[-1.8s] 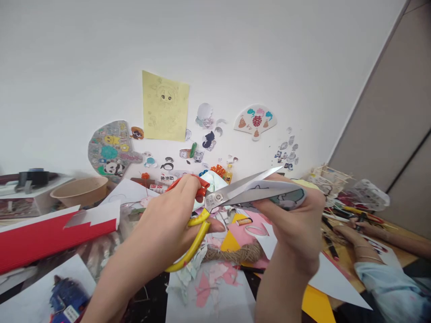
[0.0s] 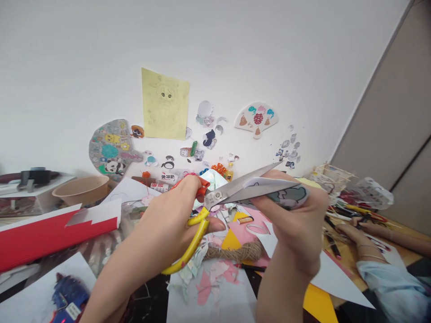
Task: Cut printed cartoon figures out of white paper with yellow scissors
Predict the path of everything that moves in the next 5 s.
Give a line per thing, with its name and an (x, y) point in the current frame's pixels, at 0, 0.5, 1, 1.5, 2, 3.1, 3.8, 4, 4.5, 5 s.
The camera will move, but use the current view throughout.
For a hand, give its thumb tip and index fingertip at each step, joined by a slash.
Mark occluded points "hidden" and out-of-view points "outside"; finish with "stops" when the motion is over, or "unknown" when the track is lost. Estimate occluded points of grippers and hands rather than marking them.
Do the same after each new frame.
yellow and red handled scissors: (215, 196) (217, 197) (216, 199) (214, 197) (214, 200) (215, 204) (215, 206) (215, 205) stops
left hand: (205, 213)/(200, 200) (208, 213)/(201, 205) (204, 214)/(198, 205) (204, 213)/(196, 200) (204, 215)/(198, 202) (205, 219)/(195, 211) (204, 220)/(194, 212) (205, 219)/(193, 212) (200, 219)/(192, 205) (206, 218)/(197, 206)
right hand: (250, 189)/(253, 197) (250, 187)/(252, 194) (251, 189)/(254, 199) (248, 190)/(251, 198) (249, 192)/(251, 200) (251, 198)/(257, 203) (249, 203)/(257, 204) (249, 201)/(257, 203) (254, 194)/(254, 197) (253, 196)/(256, 199)

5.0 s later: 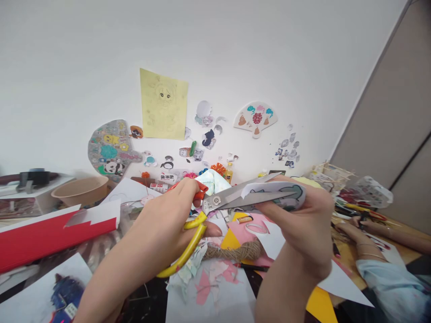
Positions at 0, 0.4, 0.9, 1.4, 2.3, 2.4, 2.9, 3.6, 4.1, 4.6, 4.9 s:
yellow and red handled scissors: (213, 202) (213, 204) (214, 204) (214, 205) (215, 206) (215, 206) (216, 205) (210, 185) (209, 182) (208, 182) (195, 174)
paper with green cartoon figure: (276, 192) (275, 193) (274, 193) (274, 193) (278, 194) (278, 194) (279, 193) (268, 180) (253, 182) (243, 182) (242, 175)
left hand: (205, 218)/(195, 206) (203, 219)/(194, 210) (197, 223)/(193, 209) (201, 219)/(196, 210) (202, 221)/(196, 213) (203, 221)/(197, 212) (205, 218)/(197, 212) (209, 199)/(191, 190) (215, 192)/(187, 186) (217, 194)/(190, 184) (201, 186)/(175, 177)
right hand: (251, 195)/(254, 198) (250, 200)/(254, 201) (251, 202)/(259, 209) (250, 202)/(256, 206) (253, 197)/(257, 202) (252, 198)/(257, 202) (252, 198)/(257, 201) (247, 174)/(245, 183) (256, 170)/(246, 187) (240, 176)/(239, 167) (249, 168)/(251, 173)

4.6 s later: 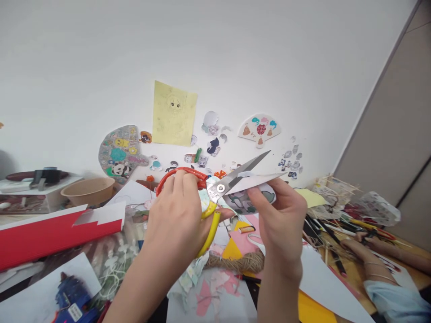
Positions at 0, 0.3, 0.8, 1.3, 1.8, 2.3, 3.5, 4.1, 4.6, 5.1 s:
yellow and red handled scissors: (218, 189) (206, 180) (215, 188) (210, 187) (205, 187) (201, 182) (197, 215) (209, 220) (209, 217) (212, 215)
paper with green cartoon figure: (252, 191) (251, 184) (255, 178) (242, 187) (240, 189) (230, 207) (256, 210) (245, 206) stops
left hand: (226, 201)/(201, 190) (210, 192)/(187, 182) (219, 197)/(200, 189) (220, 196)/(194, 187) (212, 195)/(189, 186) (221, 200)/(204, 198) (193, 230)/(187, 216) (207, 236)/(197, 223) (207, 231)/(198, 219) (209, 228)/(197, 217)
right hand: (248, 185)/(249, 177) (257, 178)/(259, 183) (264, 175)/(265, 188) (249, 182)/(250, 185) (246, 181)/(245, 178) (223, 197)/(226, 195) (249, 204)/(244, 198) (238, 205)/(241, 204) stops

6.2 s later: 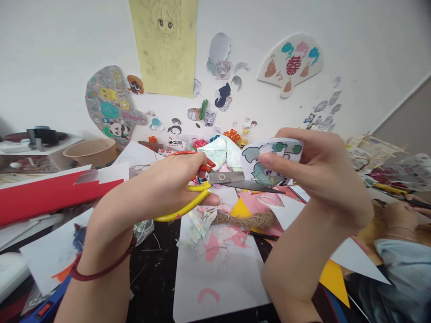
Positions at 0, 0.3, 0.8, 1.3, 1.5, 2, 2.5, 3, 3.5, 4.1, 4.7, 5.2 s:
yellow and red handled scissors: (218, 178) (219, 177) (219, 178) (219, 178) (219, 178) (218, 176) (218, 175) (188, 117) (202, 123) (199, 120) (202, 122) (205, 123)
paper with green cartoon figure: (271, 162) (272, 163) (273, 163) (275, 162) (276, 162) (279, 159) (281, 156) (301, 124) (265, 133) (266, 143) (266, 156) (262, 153)
left hand: (215, 196)/(199, 179) (214, 194)/(198, 180) (214, 195)/(197, 181) (211, 193)/(197, 182) (209, 192)/(195, 182) (209, 192)/(196, 183) (209, 192)/(198, 178) (209, 139)/(189, 140) (247, 139)/(214, 142) (249, 142)/(209, 142) (256, 161)/(210, 148) (242, 153)/(202, 146)
right hand: (257, 163)/(273, 164) (260, 158)/(278, 162) (258, 163)/(277, 163) (264, 158)/(281, 160) (265, 156)/(282, 162) (272, 150)/(288, 164) (271, 147)/(292, 162) (307, 103)/(306, 122) (269, 117)/(273, 135) (255, 143)/(264, 154) (259, 151)/(264, 157) (247, 162)/(251, 156)

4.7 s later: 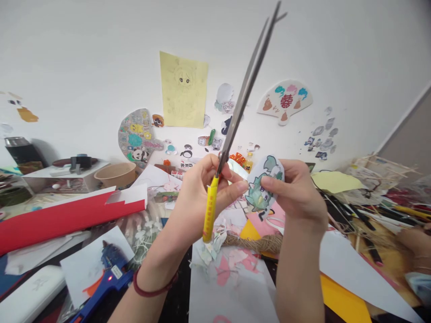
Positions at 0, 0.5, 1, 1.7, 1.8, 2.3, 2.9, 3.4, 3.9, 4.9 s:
yellow and red handled scissors: (222, 165) (223, 165) (244, 176) (177, 144) (183, 150) (209, 153) (224, 172) (226, 176) stops
paper with green cartoon figure: (263, 186) (260, 183) (268, 185) (279, 171) (276, 169) (281, 171) (289, 168) (285, 171) stops
left hand: (256, 190)/(227, 181) (247, 184)/(222, 179) (232, 196)/(228, 187) (200, 165)/(180, 164) (197, 164)/(180, 162) (210, 167)/(200, 162) (227, 191)/(213, 171) (232, 193)/(213, 175) (229, 190)/(208, 179) (220, 195)/(207, 183)
right hand: (259, 182)/(263, 185) (251, 189)/(254, 184) (242, 195)/(246, 187) (265, 167)/(274, 175) (266, 165)/(273, 173) (269, 167)/(273, 172) (270, 169)/(271, 166) (265, 173)/(266, 174) (263, 175)/(265, 177) (263, 175)/(261, 177)

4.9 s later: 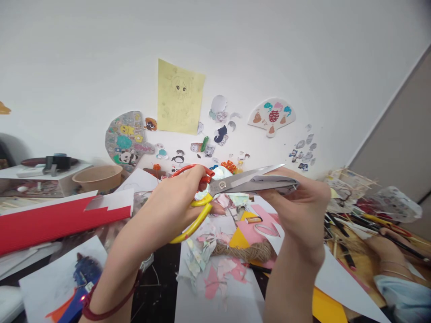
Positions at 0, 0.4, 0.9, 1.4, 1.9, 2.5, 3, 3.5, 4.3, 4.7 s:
yellow and red handled scissors: (220, 186) (218, 186) (219, 187) (218, 187) (210, 187) (207, 163) (193, 156) (204, 163) stops
paper with green cartoon figure: (273, 183) (272, 183) (273, 184) (273, 184) (265, 183) (247, 189) (251, 190) (243, 188) (243, 171) (241, 173)
left hand: (213, 202)/(202, 190) (215, 203)/(203, 186) (211, 203)/(201, 192) (214, 205)/(203, 190) (211, 208)/(204, 187) (234, 188)/(208, 180) (213, 175)/(193, 175) (228, 184)/(208, 179) (232, 188)/(207, 177) (227, 194)/(208, 180)
right hand: (256, 184)/(255, 186) (253, 184)/(255, 188) (253, 185)/(253, 189) (253, 185)/(254, 188) (254, 181)/(266, 201) (233, 188)/(255, 206) (238, 190)/(255, 204) (227, 193)/(242, 200) (228, 187)/(231, 188) (228, 188)/(235, 191)

